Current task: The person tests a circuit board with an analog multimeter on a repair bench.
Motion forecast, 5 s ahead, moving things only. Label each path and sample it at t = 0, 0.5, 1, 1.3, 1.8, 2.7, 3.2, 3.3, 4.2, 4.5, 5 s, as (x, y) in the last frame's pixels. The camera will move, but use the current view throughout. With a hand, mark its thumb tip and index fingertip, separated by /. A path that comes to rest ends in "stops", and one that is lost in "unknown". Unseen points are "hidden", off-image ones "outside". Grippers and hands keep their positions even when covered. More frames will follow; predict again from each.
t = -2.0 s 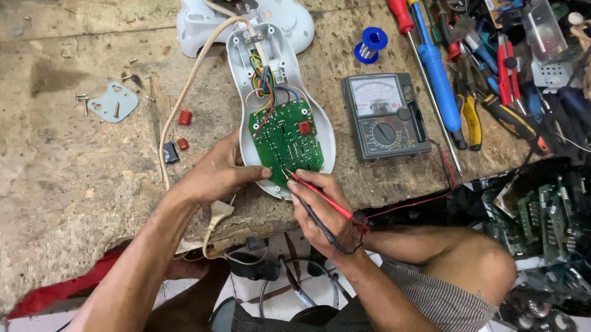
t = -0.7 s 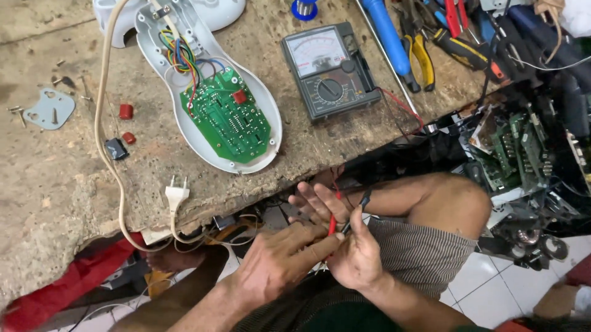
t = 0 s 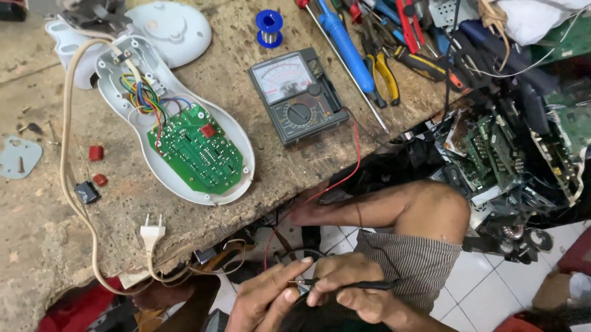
red multimeter probe: (294, 285) hidden hidden hidden hidden hidden (276, 252) (282, 250) (306, 203) (275, 223) (247, 198)
black multimeter probe: (356, 285) (327, 282) (291, 263) (301, 271) (294, 263) (274, 262) (310, 271) (318, 254) (308, 227) (282, 247) (261, 229)
left hand: (295, 292)/(307, 258) (274, 274)/(289, 265) (263, 277)/(277, 266) (289, 287)/(294, 280) (283, 276)/(287, 274) (251, 290)/(268, 272) (246, 275)/(256, 257) (253, 268)/(262, 247) (159, 173)/(129, 155) (226, 233)/(227, 244) (179, 186)/(152, 149)
right hand: (341, 295)/(316, 285) (314, 293)/(291, 277) (345, 213)/(340, 205) (327, 102)/(326, 78) (314, 98)/(318, 85) (322, 263)/(286, 275) (315, 280)/(298, 268) (318, 264)/(303, 251) (280, 221)/(276, 210) (254, 246)/(247, 236) (220, 209)/(215, 202)

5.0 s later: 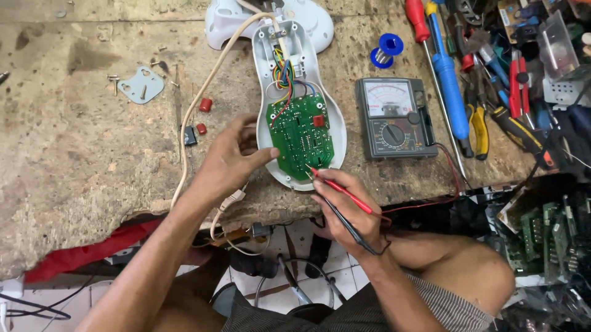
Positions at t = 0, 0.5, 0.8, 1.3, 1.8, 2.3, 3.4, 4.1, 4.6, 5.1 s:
red multimeter probe: (344, 192) (330, 185) (332, 183) (332, 182) (334, 181) stops
black multimeter probe: (347, 224) (324, 207) (322, 204) (324, 202) (323, 201) (328, 205) stops
left hand: (279, 159)/(262, 118) (286, 167)/(285, 125) (289, 170)/(287, 127) (293, 167)/(291, 126) (297, 168)/(294, 122) (299, 170)/(295, 126) stops
right hand: (314, 192)/(313, 184) (297, 180)/(298, 171) (296, 178)/(298, 166) (296, 176)/(298, 164) (298, 172)/(297, 164) (304, 175)/(301, 169) stops

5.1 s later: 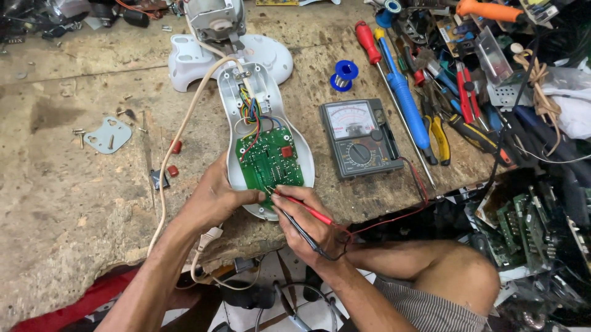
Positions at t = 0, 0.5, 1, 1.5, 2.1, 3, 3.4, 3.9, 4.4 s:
left hand: (273, 198)/(261, 158) (274, 198)/(263, 159) (265, 198)/(258, 153) (265, 201)/(255, 161) (262, 199)/(255, 163) (260, 198)/(252, 159) (268, 201)/(258, 161) stops

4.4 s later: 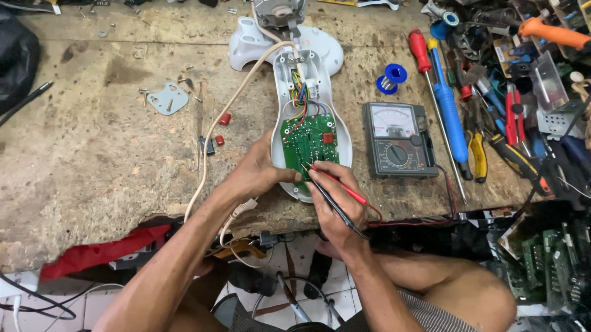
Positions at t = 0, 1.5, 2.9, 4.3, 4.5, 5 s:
white fan body with green circuit board: (309, 139) (310, 141) (330, 154) (333, 143) (332, 146) (312, 130)
red multimeter probe: (344, 187) (342, 188) (344, 177) (382, 85) (377, 70) (361, 20)
black multimeter probe: (333, 206) (333, 208) (378, 185) (423, 94) (417, 81) (342, 30)
left hand: (304, 180)/(299, 141) (307, 177)/(299, 143) (339, 116)/(321, 147) (325, 148)/(319, 149) (323, 153)/(322, 149) (293, 138)/(296, 138)
right hand: (308, 181)/(310, 173) (308, 182)/(308, 173) (359, 178)/(354, 169) (392, 77)/(392, 78) (375, 58)/(378, 58) (295, 29)/(296, 22)

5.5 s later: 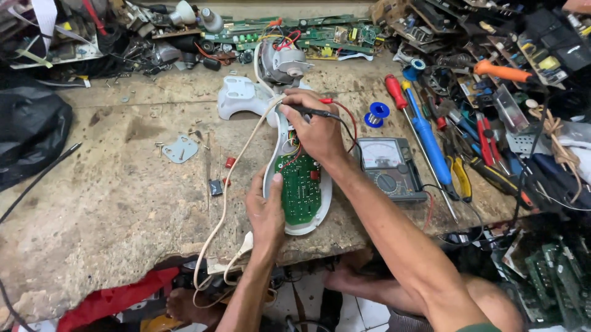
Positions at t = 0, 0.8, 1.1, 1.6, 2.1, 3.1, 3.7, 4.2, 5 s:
red multimeter probe: (324, 101) (298, 99) (288, 101) (295, 100) (348, 116) (340, 202) (331, 206) stops
black multimeter probe: (312, 112) (284, 116) (277, 121) (282, 118) (333, 127) (334, 219) (323, 225) (320, 225) (317, 230)
left hand: (283, 173)/(279, 161) (255, 87)/(235, 69) (257, 85)/(235, 68) (257, 176)/(254, 155) (270, 185)/(273, 167) (290, 194)/(286, 165) (290, 189)/(282, 160) (293, 187)/(283, 158) (278, 171)/(282, 160)
right hand: (283, 105)/(282, 102) (264, 103)/(263, 98) (261, 107)/(260, 103) (266, 111)/(268, 103) (297, 113)/(298, 106) (309, 199)/(311, 188) (302, 204)/(305, 191) (300, 204)/(302, 191) (301, 208)/(302, 196)

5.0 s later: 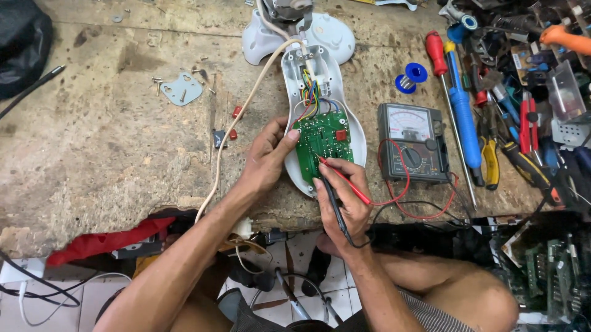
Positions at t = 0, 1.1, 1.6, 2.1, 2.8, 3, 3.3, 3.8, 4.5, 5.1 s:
red multimeter probe: (349, 184) (340, 172) (339, 170) (340, 170) (340, 166) (340, 167) (342, 168) (345, 171) (345, 169) (353, 171)
black multimeter probe: (333, 205) (328, 190) (325, 187) (326, 186) (326, 185) (327, 186) (327, 185) (331, 187) (332, 187) (341, 188)
left hand: (295, 132)/(300, 120) (297, 136)/(302, 119) (296, 135)/(301, 118) (302, 153)/(298, 118) (307, 150)/(301, 115) stops
right hand: (318, 178)/(320, 165) (308, 163)/(314, 147) (305, 159)/(314, 146) (306, 156)/(313, 145) (312, 153)/(316, 143) (312, 154)/(316, 143) (311, 153)/(314, 143) (313, 155)/(316, 144) (310, 157)/(314, 145) (318, 157)/(324, 147)

